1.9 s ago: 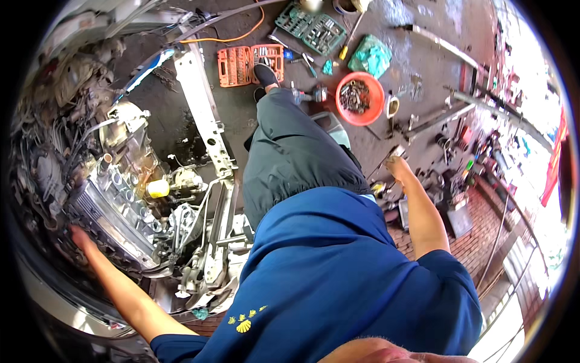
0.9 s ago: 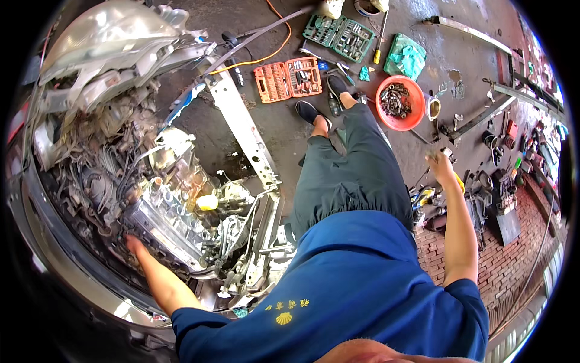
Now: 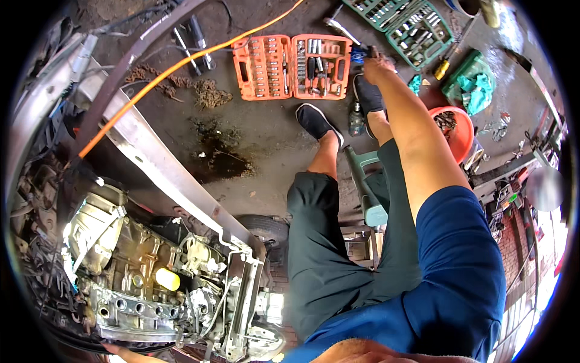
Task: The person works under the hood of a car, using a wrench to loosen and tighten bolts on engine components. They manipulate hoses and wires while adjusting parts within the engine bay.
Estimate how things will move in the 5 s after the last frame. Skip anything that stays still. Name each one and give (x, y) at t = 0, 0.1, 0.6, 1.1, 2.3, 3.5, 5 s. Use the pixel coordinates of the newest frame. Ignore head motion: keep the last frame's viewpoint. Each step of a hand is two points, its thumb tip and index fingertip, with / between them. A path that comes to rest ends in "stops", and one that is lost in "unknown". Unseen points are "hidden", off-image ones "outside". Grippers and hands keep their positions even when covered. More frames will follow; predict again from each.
ratchet wrench with black grip: (350, 36) (354, 31) (439, 136) outside (62, 238) hidden hidden
left hand: (83, 313)/(87, 313) (85, 315)/(89, 315) (104, 303)/(108, 299) (94, 306)/(106, 305) (105, 319)/(102, 311) stops
right hand: (374, 67)/(372, 60) (371, 60)/(370, 57) (457, 218)/(454, 185) unknown

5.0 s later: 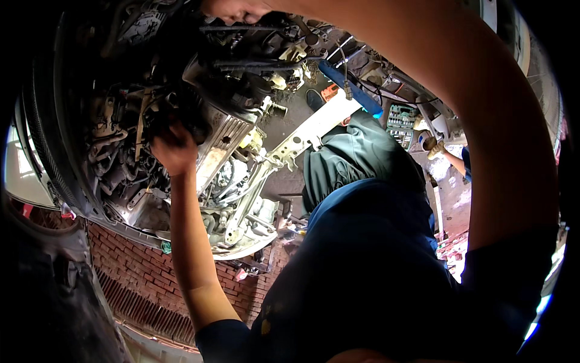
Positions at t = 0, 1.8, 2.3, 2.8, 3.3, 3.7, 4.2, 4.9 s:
right hand: (200, 14)/(198, 21) (200, 14)/(197, 24) (206, 7)/(209, 11) (206, 15)/(205, 23) (201, 16)/(204, 21) (196, 9)/(194, 16) (202, 10)/(201, 13) (230, 43)/(214, 12)

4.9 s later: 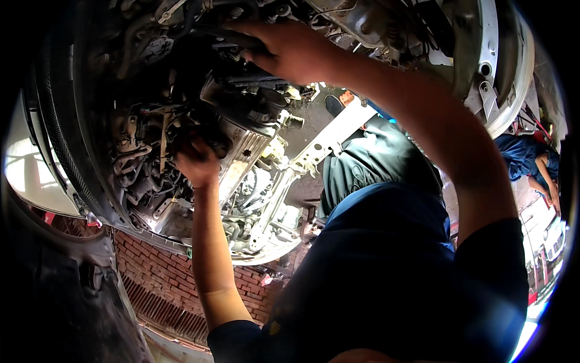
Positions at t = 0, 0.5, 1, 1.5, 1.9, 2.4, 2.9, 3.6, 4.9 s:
ratchet wrench with black grip: (234, 38) (278, 43) (302, 33) (277, 28) (279, 29) (286, 28) hidden hidden hidden
left hand: (194, 134)/(195, 127) (183, 132)/(185, 124) (219, 41)/(213, 28) (226, 46)/(219, 21) (221, 35)/(216, 12) (222, 35)/(220, 21) (226, 35)/(217, 18) stops
right hand: (247, 56)/(228, 26) (294, 71)/(291, 44) (310, 60)/(309, 63) (265, 51)/(267, 47) (278, 45)/(271, 33) (273, 43)/(272, 35) (295, 28)/(295, 20) (262, 15)/(266, 13) (269, 4)/outside

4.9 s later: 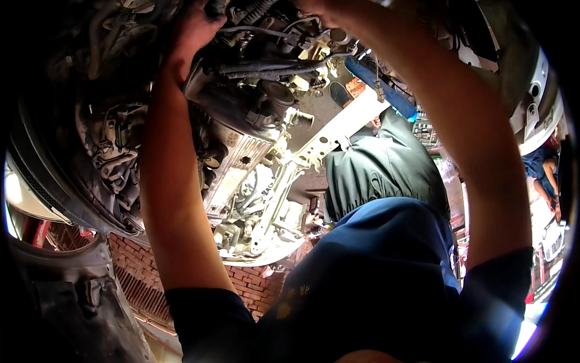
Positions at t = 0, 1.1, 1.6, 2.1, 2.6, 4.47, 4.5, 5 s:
ratchet wrench with black grip: hidden hidden (317, 30) (270, 33) (267, 35) (242, 62) (241, 63) hidden
bundle of black rubber hoses: (269, 68) (269, 68) (269, 68) (269, 68) (269, 68) (269, 68) (269, 68) (266, 39)
left hand: (217, 21)/(199, 1) (212, 23)/(197, 5) (195, 23)/(195, 22) (201, 46)/(204, 40) (174, 55)/(182, 37) (195, 127)/(179, 117) (198, 128)/(182, 117) (204, 128)/(188, 118)
right hand: outside outside (345, 76)/(340, 44) (294, 68)/(290, 30) (307, 70)/(301, 31) (255, 74)/(252, 49) (250, 70)/(249, 46) (245, 20)/(259, 7)

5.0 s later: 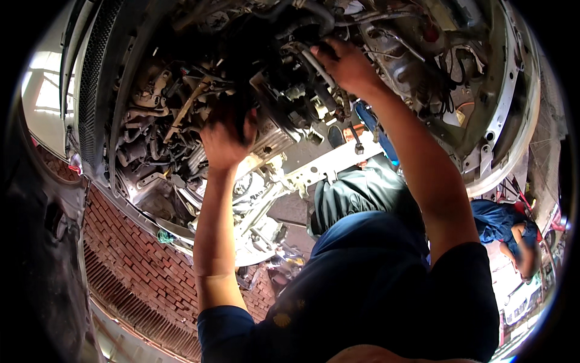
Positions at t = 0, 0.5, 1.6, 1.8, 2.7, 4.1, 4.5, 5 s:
bundle of black rubber hoses: (317, 68) (319, 72) (298, 66) (293, 60) (323, 53) (270, 95) (284, 92) (323, 62)
left hand: (252, 110)/(241, 98) (251, 108)/(236, 98) (251, 105)/(239, 91) (251, 106)/(238, 92) (257, 104)/(240, 89) (249, 146)/(242, 135) (284, 159)/(282, 157) (254, 160)/(247, 153)
right hand: (311, 49)/(320, 44) (310, 78)/(318, 63) (286, 100)/(290, 79) (284, 96)/(290, 76) (340, 67)/(340, 66) (292, 143)/(292, 125) (312, 135)/(321, 131) (331, 93)/(328, 95)

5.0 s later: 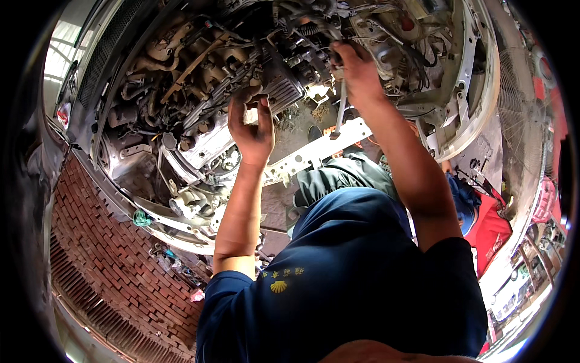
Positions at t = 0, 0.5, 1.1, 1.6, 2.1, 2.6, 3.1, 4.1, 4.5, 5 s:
bundle of black rubber hoses: (324, 34) (309, 69) (296, 72) (293, 74) (303, 64) (306, 67) (320, 36) (310, 42) (305, 40) (297, 45)
left hand: (263, 101)/(259, 92) (318, 116)/(311, 104) (316, 110)/(318, 110) (297, 101)/(307, 94) (296, 96)/(294, 86) (324, 104)/(319, 100) (335, 103)/(328, 90) (290, 59)/(290, 43) (291, 56)/(288, 52) (297, 63)/(289, 59)
right hand: (333, 52)/(329, 57) (335, 113)/(334, 111) (325, 78)/(317, 64) (316, 68)/(311, 58) (324, 50)/(318, 49) (321, 89)/(322, 70) (346, 37)/(342, 44) (331, 53)/(325, 58) (323, 58)/(315, 62) (311, 66)/(305, 69)

